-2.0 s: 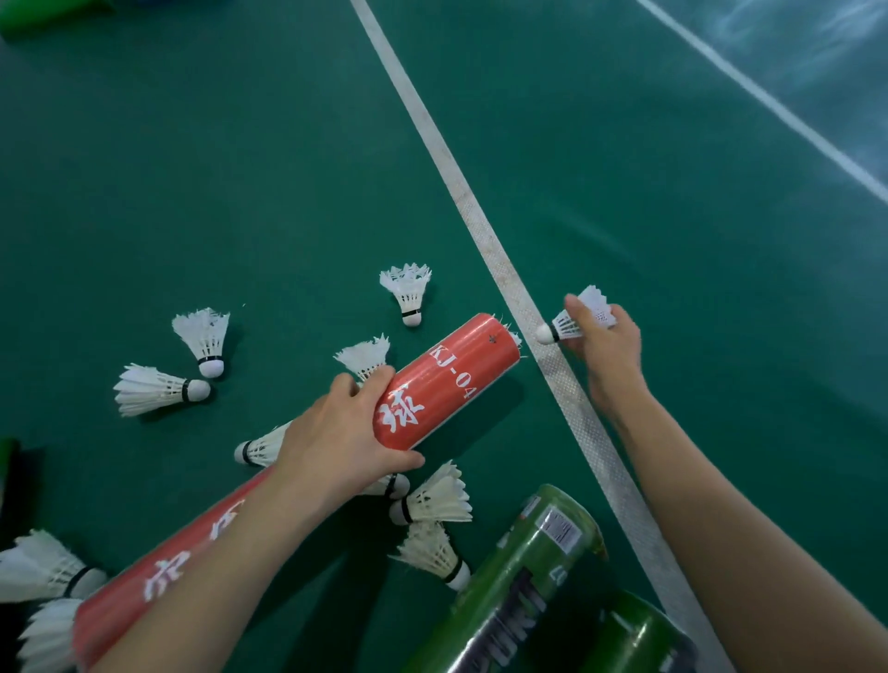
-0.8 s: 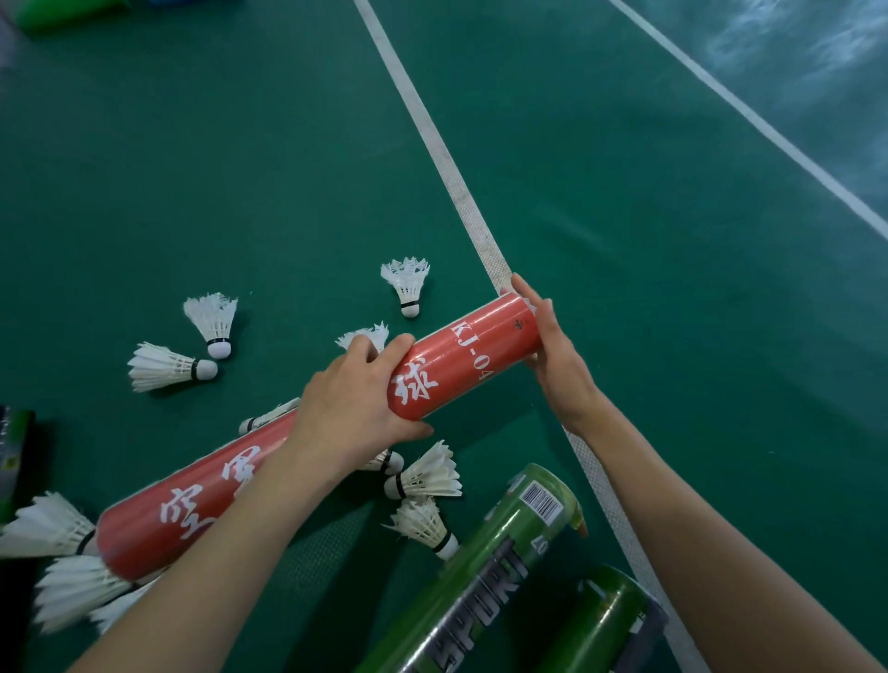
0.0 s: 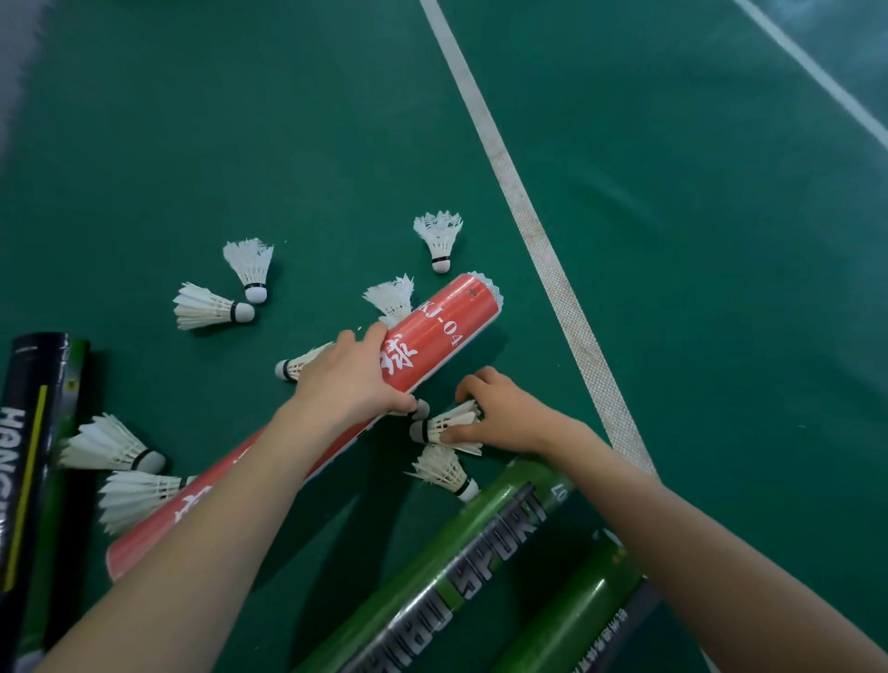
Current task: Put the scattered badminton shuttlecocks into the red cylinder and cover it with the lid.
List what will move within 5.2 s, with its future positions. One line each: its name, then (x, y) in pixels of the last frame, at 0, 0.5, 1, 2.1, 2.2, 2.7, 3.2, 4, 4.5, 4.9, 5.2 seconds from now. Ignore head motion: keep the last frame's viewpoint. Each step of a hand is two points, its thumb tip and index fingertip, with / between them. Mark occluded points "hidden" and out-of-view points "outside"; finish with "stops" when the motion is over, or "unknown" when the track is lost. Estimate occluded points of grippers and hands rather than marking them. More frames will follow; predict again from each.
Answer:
red shuttlecock tube: (305, 427) (313, 424) (345, 339) (53, 408) (43, 427) (59, 461) outside outside outside outside outside
cream round lid: hidden hidden hidden hidden hidden hidden outside outside (209, 614) (78, 600) (50, 606)
white shuttlecock: (448, 426) (567, 307) (566, 289) (422, 345) (413, 348) stops
left hand: (427, 402)/(389, 330) (442, 404)/(409, 330) (431, 365)/(440, 280) (182, 418)/(200, 331) (179, 427)/(195, 340) (181, 472)/(202, 379) (81, 562)/(135, 444) outside/(31, 642) outside/(5, 535) outside/(17, 536) outside/(19, 533)
right hand: (439, 433)/(453, 395) (559, 312)/(576, 299) (561, 243)/(542, 230) (317, 313)/(315, 327) (331, 334)/(333, 342) (336, 416)/(373, 385) (246, 551)/(272, 514) outside (306, 599)/(311, 531) (186, 502)/(147, 502) (135, 520)/(153, 469)

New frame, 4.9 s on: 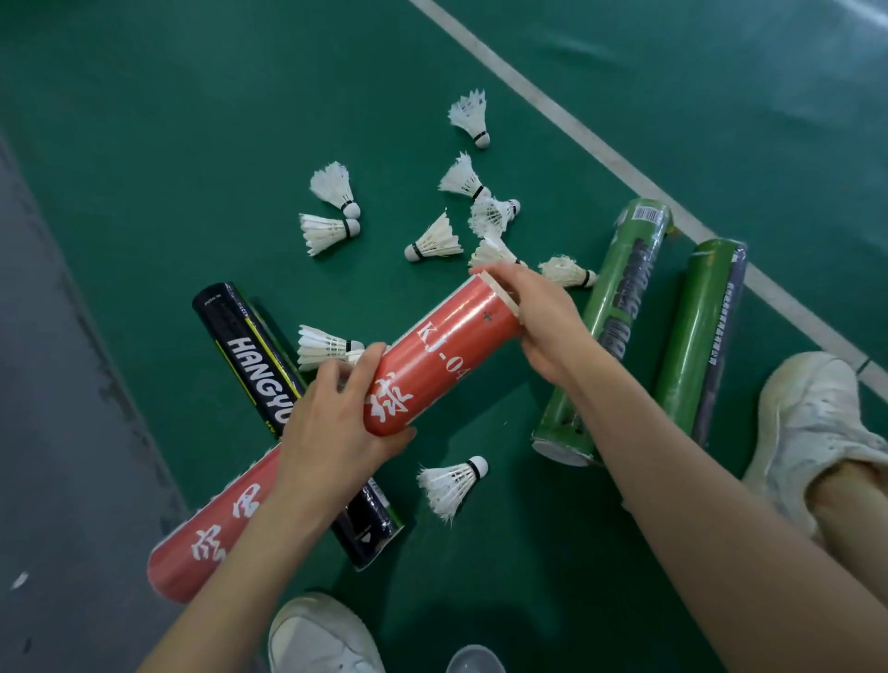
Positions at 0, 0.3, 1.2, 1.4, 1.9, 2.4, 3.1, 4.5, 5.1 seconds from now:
red shuttlecock tube: (337, 434) (333, 427) (347, 435) (345, 436) (338, 439) (321, 447) (310, 480) (351, 446) (484, 405)
cream round lid: (501, 293) (503, 284) hidden hidden (513, 398) (513, 398) (505, 399) hidden hidden
left hand: (418, 429)/(381, 341) (417, 424)/(385, 334) (424, 430)/(396, 343) (421, 426)/(387, 345) (416, 439)/(384, 356) (411, 440)/(387, 351) (406, 448)/(372, 368) (448, 435)/(419, 343) (575, 344)/(510, 313)
right hand: (494, 262)/(465, 276) (507, 242)/(462, 251) (518, 301)/(508, 301) (530, 308)/(518, 310) (483, 339)/(500, 309) (487, 351)/(484, 326) (499, 408)/(496, 366) (533, 307)/(510, 286) (565, 373)/(650, 341)

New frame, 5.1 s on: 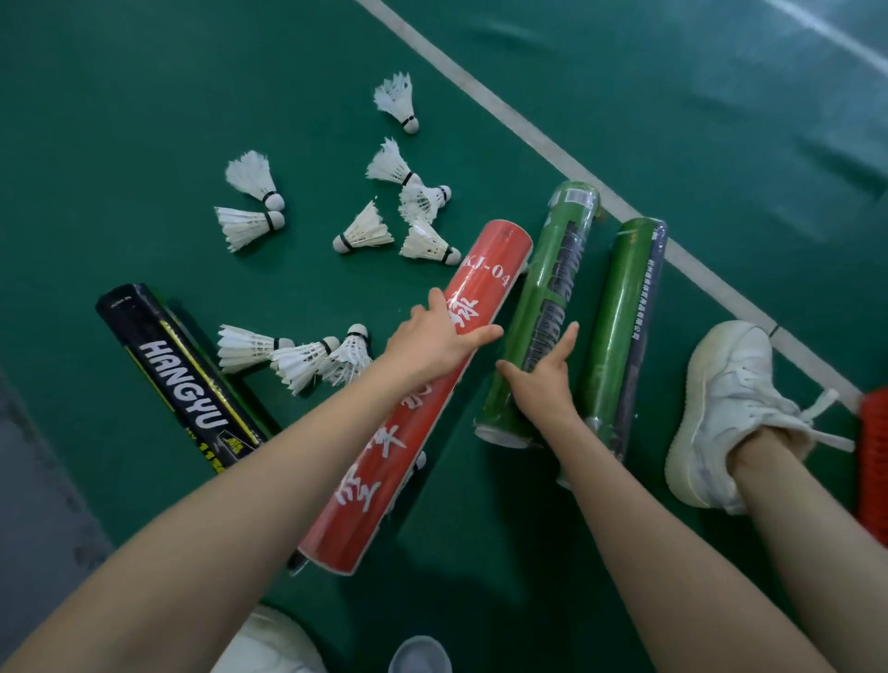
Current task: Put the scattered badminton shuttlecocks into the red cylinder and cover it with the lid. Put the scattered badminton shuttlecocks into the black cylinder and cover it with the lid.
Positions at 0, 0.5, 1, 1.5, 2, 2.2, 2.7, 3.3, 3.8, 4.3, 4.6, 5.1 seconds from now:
red shuttlecock tube: (416, 395) (514, 367) (530, 355) stops
black shuttlecock tube: (215, 423) (215, 423) (215, 423) (214, 425) (179, 368) (195, 346) (290, 396) (189, 497) (159, 535) (109, 546) (131, 515) (62, 523)
green tube with SPORT lettering: (538, 314) (582, 345) (593, 337) stops
green tube with dark stripe: (616, 347) (653, 371) (638, 371) stops
white shuttlecock: (403, 482) (403, 482) (403, 482) (398, 450) (393, 415) (401, 390) (406, 349) (411, 448) (369, 450) (360, 426) (339, 441) hidden
left hand: (502, 328)/(442, 301) (531, 371)/(507, 322) (432, 391)/(431, 366) (290, 456)/(223, 465) (241, 349)/(251, 366) (285, 390)/(271, 385) (262, 490)/(242, 423) (311, 457)/(283, 379) (291, 496)/(274, 422) (233, 500)/(232, 431) (245, 486)/(255, 412) (227, 485)/(216, 374)
right hand: (499, 357)/(578, 320) (548, 391)/(600, 359) (499, 391)/(500, 377) (394, 496)/(389, 424) (378, 403)/(392, 381) (390, 373)/(398, 348) (406, 305)/(412, 289) (378, 401)/(398, 350) (370, 435)/(395, 433) (356, 416)/(354, 395) (330, 431)/(316, 415) (267, 331)/(276, 315)

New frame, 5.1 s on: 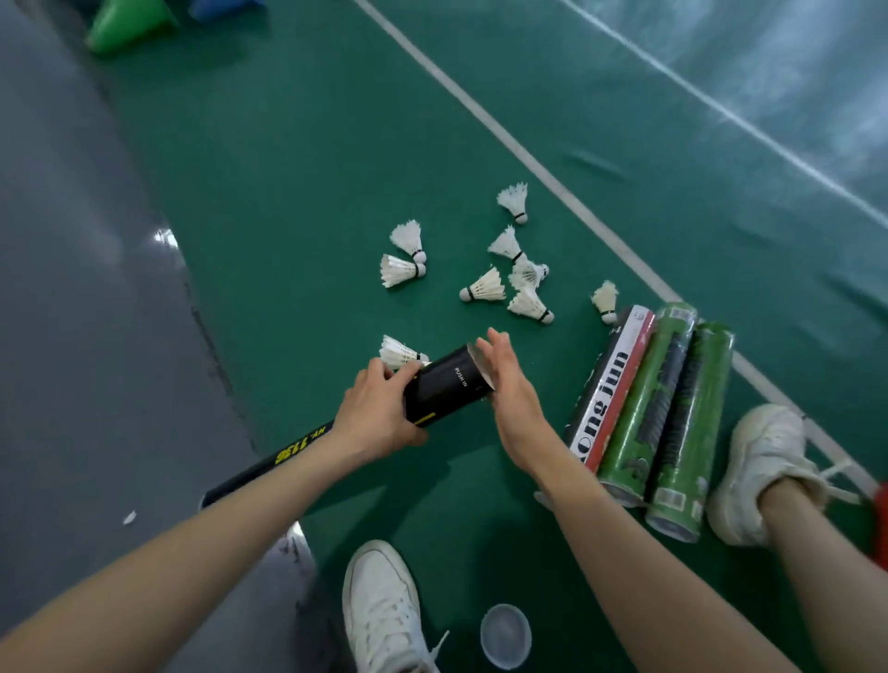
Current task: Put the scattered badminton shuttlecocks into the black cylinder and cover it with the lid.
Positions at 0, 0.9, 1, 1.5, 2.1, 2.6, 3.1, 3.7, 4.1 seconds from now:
black shuttlecock tube: (347, 427) (407, 344) (442, 351) (393, 349) (427, 321) (401, 344) (414, 342) (379, 344) (359, 354)
white shuttlecock: (527, 275) (527, 275) (527, 275) (530, 275) (526, 244) (500, 271) hidden hidden hidden
white shuttlecock: (530, 305) (530, 305) (530, 305) (530, 305) (530, 305) (530, 297) (521, 267) hidden hidden
left hand: (426, 432)/(423, 361) (503, 337)/(497, 283) (512, 336)/(499, 284) (486, 316)/(472, 275) (499, 295)/(479, 249) (482, 318)/(462, 275) (489, 317)/(466, 272) (457, 305)/(433, 264) (446, 313)/(422, 272)
right hand: (496, 333)/(479, 328) (565, 323)/(568, 304) (568, 310)/(566, 291) (548, 283)/(537, 275) (529, 243)/(519, 254) (524, 285)/(521, 270) (531, 246)/(527, 247) (497, 268)/(499, 259) (492, 276)/(501, 267)

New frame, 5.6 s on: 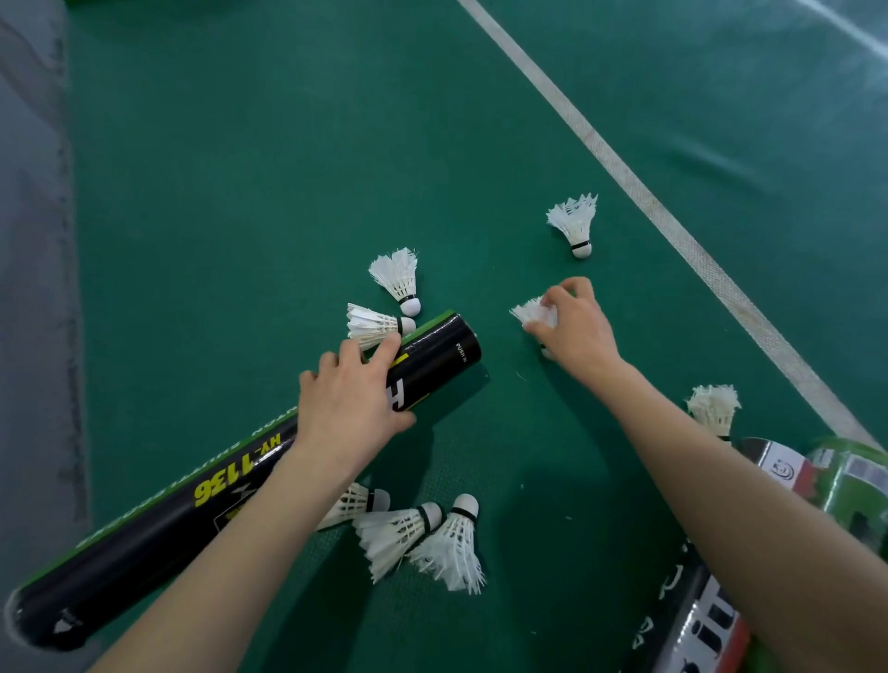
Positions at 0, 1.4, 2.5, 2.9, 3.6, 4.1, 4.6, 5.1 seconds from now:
black shuttlecock tube: (247, 479) (190, 479) (278, 444) (235, 457) (188, 473) (291, 448) (297, 441) (249, 459)
white shuttlecock: (537, 318) (317, 290) hidden hidden hidden hidden hidden hidden
white shuttlecock: (377, 326) (365, 333) (488, 316) hidden hidden hidden hidden hidden
white shuttlecock: (397, 279) (397, 279) (397, 279) (397, 279) (443, 312) (530, 326) (508, 351) hidden
left hand: (420, 405)/(395, 324) (308, 384)/(248, 326) (412, 405)/(393, 327) (381, 392)/(355, 318) (339, 406)/(312, 335) (432, 410)/(420, 330) (437, 417)/(432, 335) (380, 453)/(388, 372)
right hand: (531, 319)/(543, 305) (381, 348)/(375, 309) (513, 280)/(480, 284) (436, 285)/(408, 291) (424, 307)/(445, 305) (531, 308)/(539, 283) (516, 334)/(488, 308) (492, 535)/(443, 523)

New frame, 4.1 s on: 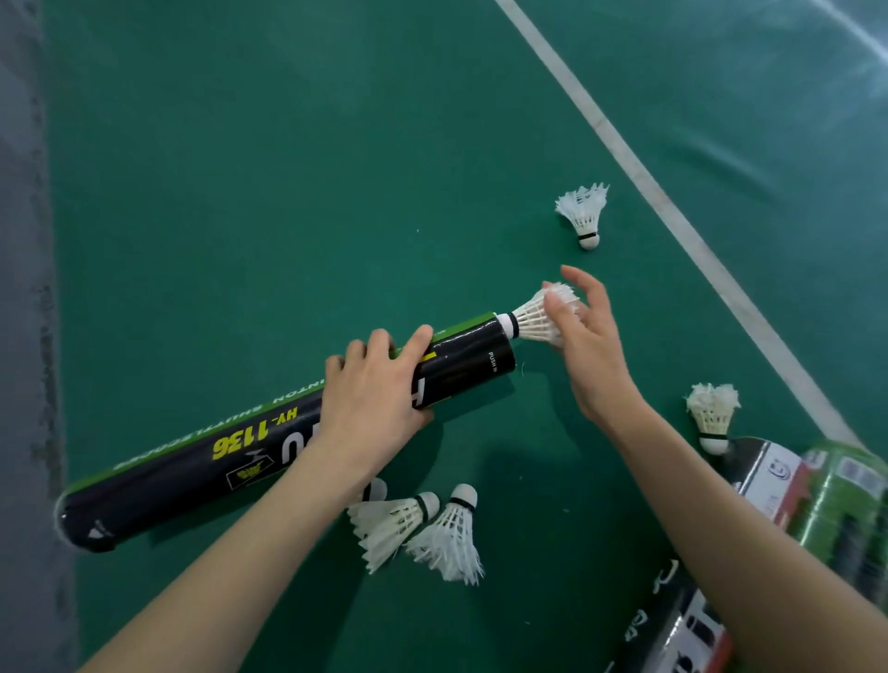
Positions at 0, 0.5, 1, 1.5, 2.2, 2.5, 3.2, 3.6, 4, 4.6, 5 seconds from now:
black shuttlecock tube: (287, 432) (294, 425) (241, 442) (240, 437) (291, 436) (295, 432) (203, 438) (187, 448) (200, 457) (224, 460) (253, 454)
white shuttlecock: (538, 315) (521, 342) hidden hidden hidden hidden hidden hidden hidden hidden hidden
white shuttlecock: (450, 536) (450, 536) (451, 546) (520, 424) (524, 352) (526, 349) (444, 374) (425, 377) (434, 381) (458, 378) (482, 376)
white shuttlecock: (391, 526) (391, 526) (391, 526) (391, 526) (391, 526) (391, 526) (391, 526) (391, 526) (403, 548) (535, 389) (574, 329)
left hand: (435, 398)/(426, 315) (441, 405)/(439, 320) (378, 439)/(389, 356) (379, 434)/(387, 349) (418, 430)/(417, 343) (419, 422)/(416, 336) (355, 422)/(365, 347) (334, 428)/(343, 354) (343, 441)/(350, 360) (371, 446)/(372, 359) (389, 446)/(392, 355)
right hand: (543, 297)/(551, 272) (533, 323)/(501, 294) (492, 525)/(442, 513) (524, 447)/(525, 400) (556, 321)/(513, 331) (566, 310)/(514, 301) (451, 389)/(455, 382) (410, 582)/(368, 516) (431, 532)/(402, 507) (558, 409)/(540, 366) (561, 336)/(584, 341)

